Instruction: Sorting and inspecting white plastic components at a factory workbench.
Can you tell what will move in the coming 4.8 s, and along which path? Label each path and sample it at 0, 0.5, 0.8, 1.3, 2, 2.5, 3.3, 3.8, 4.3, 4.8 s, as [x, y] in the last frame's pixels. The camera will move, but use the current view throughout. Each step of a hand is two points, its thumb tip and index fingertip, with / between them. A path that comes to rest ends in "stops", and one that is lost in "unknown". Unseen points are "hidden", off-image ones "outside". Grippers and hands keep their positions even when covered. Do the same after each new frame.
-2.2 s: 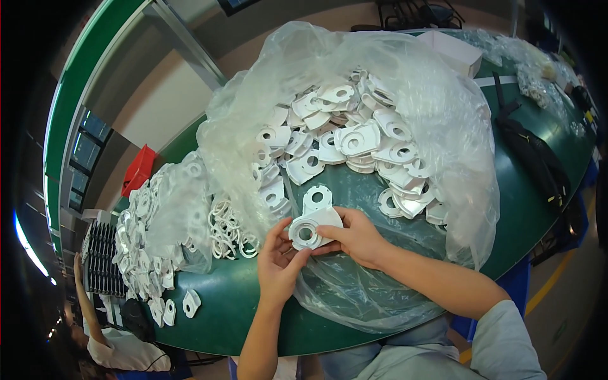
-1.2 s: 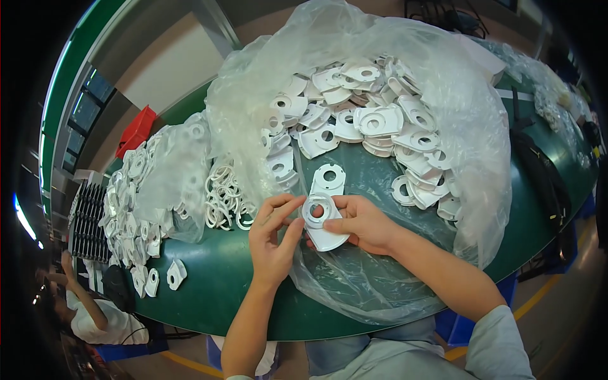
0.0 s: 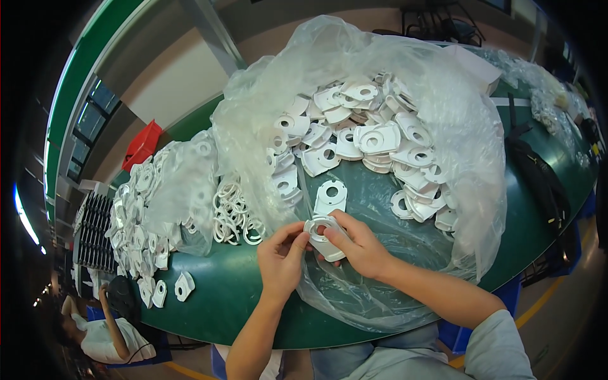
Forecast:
white plastic plate with round hole: [326, 237] [325, 250] [323, 239] [195, 287] hidden hidden hidden hidden hidden hidden
white plastic plate with round hole: [331, 198] [331, 198] [331, 198] [331, 198] [331, 198] [327, 198] [330, 209] [336, 227] stops
white plastic split ring: hidden hidden hidden hidden hidden hidden hidden hidden [252, 236] [232, 223]
small white plastic washer: hidden hidden hidden hidden hidden [187, 230] [319, 209] [324, 226] [326, 223] [328, 224]
left hand: [306, 235]/[305, 222] [307, 239]/[308, 231] [318, 238]/[313, 219] [174, 270]/[177, 270] [188, 230]/[183, 225] [196, 229]/[190, 227] [312, 232]/[317, 220] [308, 243]/[321, 231] [255, 246]/[251, 237] [221, 224]/[221, 214]
right hand: [326, 233]/[318, 232] [322, 235]/[323, 244] [328, 221]/[323, 236] [338, 223]/[326, 237] [333, 227]/[330, 228] [322, 215]/[343, 185] [348, 200]/[332, 199] [339, 221]/[331, 219] [338, 226]/[334, 220] [340, 226]/[333, 219]

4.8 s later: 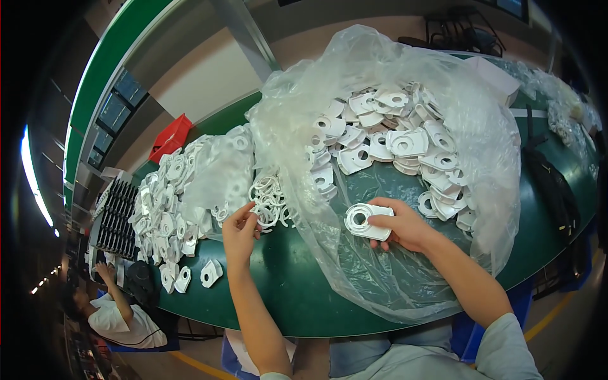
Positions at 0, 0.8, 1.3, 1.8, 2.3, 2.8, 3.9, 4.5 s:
white plastic plate with round hole: [369, 221] [366, 212] [362, 214] [363, 217] [363, 220] [366, 222] [361, 238] [162, 211]
white plastic split ring: [265, 215] [348, 196] [355, 205] [356, 208] [353, 211] [359, 214] [350, 233] hidden
small white plastic washer: [359, 218] [358, 203] [355, 205] [356, 208] [354, 212] [359, 215] [350, 233] hidden
left hand: [254, 215]/[254, 206] [338, 206]/[339, 203] [345, 212]/[343, 210] [344, 218]/[340, 215] [341, 215]/[342, 209] [346, 219]/[346, 211] [341, 245]/[339, 219] [168, 211]/[159, 201]
right hand: [370, 221]/[363, 215] [368, 218]/[363, 199] [364, 224]/[362, 202] [362, 219]/[361, 204] [362, 222]/[360, 207] [367, 210]/[359, 214] [374, 206]/[362, 218] [354, 226]/[351, 230]

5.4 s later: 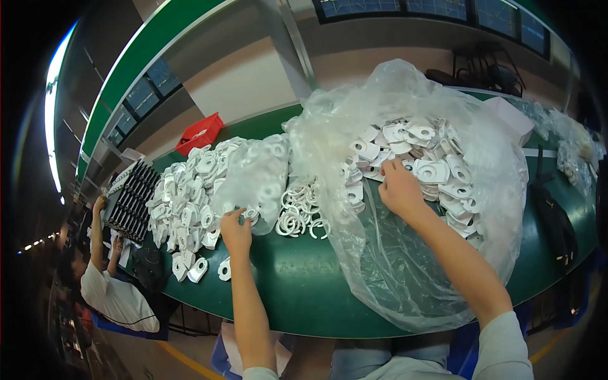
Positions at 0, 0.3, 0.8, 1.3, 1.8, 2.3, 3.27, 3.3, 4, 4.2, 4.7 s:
white plastic plate with round hole: [378, 172] [394, 204] [383, 231] [384, 243] [384, 238] [387, 236] stops
white plastic split ring: [319, 229] [319, 229] [319, 229] [319, 229] [306, 232] [368, 206] [380, 226] stops
small white plastic washer: [239, 213] [233, 221] [375, 228] [377, 235] [375, 232] [380, 227] stops
left hand: [248, 218]/[244, 214] [238, 220]/[237, 218] [366, 245]/[375, 234] [354, 244]/[364, 233] [303, 237]/[304, 231] [349, 205]/[350, 203] [368, 225]/[368, 224] [368, 225]/[368, 224] [370, 228]/[367, 223] [370, 227]/[369, 222] [372, 226]/[373, 222]
right hand: [389, 184]/[388, 173] [405, 199]/[402, 183] [395, 228]/[391, 216] [389, 239]/[382, 228] [388, 234]/[383, 226] [386, 246]/[385, 223] [385, 242]/[387, 222] [385, 241]/[387, 223] [386, 239]/[388, 224] [386, 240]/[387, 224] [386, 237]/[382, 228]

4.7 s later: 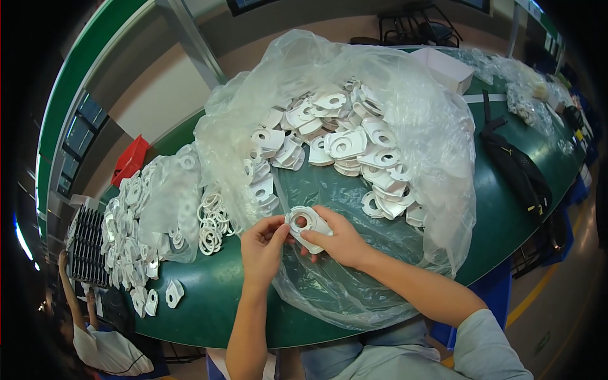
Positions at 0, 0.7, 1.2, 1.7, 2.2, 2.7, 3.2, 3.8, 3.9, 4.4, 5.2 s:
white plastic plate with round hole: [309, 229] [306, 232] [307, 229] [305, 229] [311, 246] [301, 247] [109, 252] hidden hidden hidden hidden
white plastic plate with round hole: [269, 139] [269, 139] [269, 139] [269, 139] [269, 139] [269, 139] [269, 139] [269, 139] [269, 139] [279, 135] [284, 226]
white plastic split ring: [300, 221] [298, 224] [300, 222] [302, 225] [305, 240] [287, 244] hidden hidden hidden hidden hidden
small white plastic washer: [300, 221] [298, 225] [300, 223] [302, 232] [303, 241] [289, 243] hidden hidden hidden hidden hidden
small white plastic washer: hidden hidden hidden hidden hidden hidden hidden hidden hidden [182, 240] [272, 228]
left hand: [286, 224]/[288, 219] [283, 223]/[285, 221] [285, 225]/[287, 219] [290, 232]/[290, 216] [293, 232]/[292, 227] [274, 251]/[271, 234] [114, 254]/[107, 248] [217, 240]/[205, 222] [203, 235]/[194, 222] [187, 244]/[181, 238] [269, 248]/[273, 235]
right hand: [303, 233]/[298, 223] [300, 237]/[298, 229] [303, 235]/[300, 226] [304, 227]/[302, 232] [306, 226]/[310, 239] [316, 216]/[306, 233] [312, 224]/[306, 238] [294, 169]/[294, 159] [289, 153]/[286, 140] [293, 153]/[286, 133] [302, 244]/[291, 209]

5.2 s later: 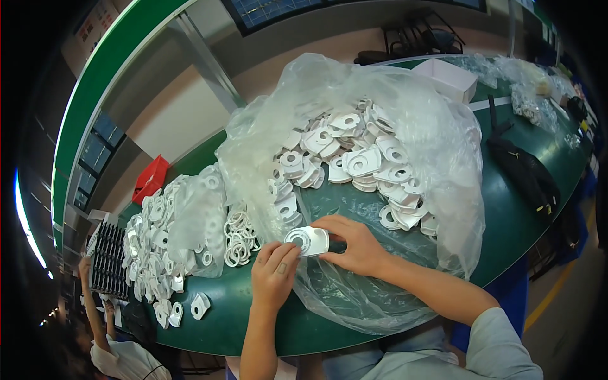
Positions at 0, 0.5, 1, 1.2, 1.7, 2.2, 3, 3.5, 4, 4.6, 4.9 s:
white plastic plate with round hole: [308, 240] [326, 261] [326, 255] [328, 255] [326, 256] [326, 258] [330, 242] stops
white plastic split ring: hidden hidden [236, 253] [233, 248] [214, 248] [215, 257] [261, 246] [296, 233] [318, 237] stops
small white plastic washer: [296, 242] [315, 256] [320, 250] [320, 250] [320, 251] [318, 253] [323, 234] [324, 231] [320, 236] stops
left hand: [293, 261]/[298, 249] [304, 270]/[314, 261] [235, 270]/[228, 262] [229, 264]/[223, 259] [207, 256]/[207, 254] [211, 255]/[211, 249] [258, 236]/[261, 230] [287, 236]/[290, 233] [308, 239]/[305, 233] stops
right hand: [325, 256]/[314, 225] [327, 255]/[319, 246] [328, 251]/[319, 243] [328, 252]/[318, 244] [328, 253]/[318, 245] [327, 255]/[319, 248] [327, 240]/[326, 230] [335, 227]/[328, 227] [335, 228]/[324, 231] [326, 247]/[323, 232] [329, 247]/[325, 230]

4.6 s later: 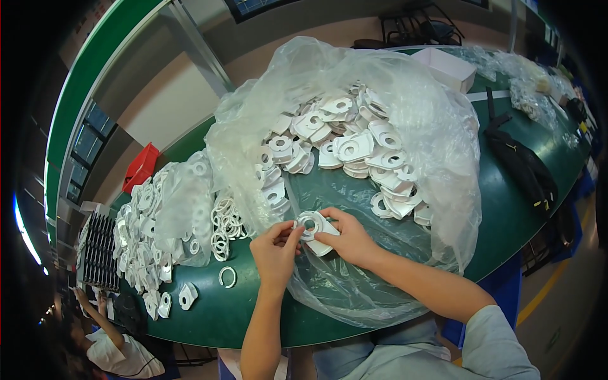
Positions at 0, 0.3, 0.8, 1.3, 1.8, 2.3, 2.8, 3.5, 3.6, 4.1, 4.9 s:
white plastic plate with round hole: [316, 233] [320, 232] [319, 232] [319, 237] [319, 246] [316, 241] [318, 243] [315, 239] [275, 243] [169, 282] hidden
white plastic split ring: [308, 225] [311, 223] [311, 225] [312, 227] [313, 239] [312, 240] [311, 235] [304, 232] [263, 238] hidden hidden
small white plastic washer: [309, 225] [311, 223] [312, 225] [312, 233] [313, 241] hidden hidden [304, 232] hidden hidden hidden
left hand: [300, 227]/[295, 222] [297, 227]/[295, 218] [298, 229]/[300, 221] [302, 235]/[301, 220] [302, 233]/[302, 229] [303, 242]/[303, 232] [304, 240]/[297, 230] [287, 236]/[286, 222] [247, 244]/[245, 234] [157, 284]/[155, 283] [207, 248]/[202, 247]
right hand: [315, 235]/[313, 219] [319, 235]/[315, 217] [317, 227]/[310, 223] [316, 224]/[310, 233] [314, 229]/[315, 246] [321, 242]/[317, 233] [316, 235]/[311, 235] [320, 244]/[307, 225] [323, 239]/[310, 225] [330, 248]/[312, 242] [306, 154]/[314, 150]

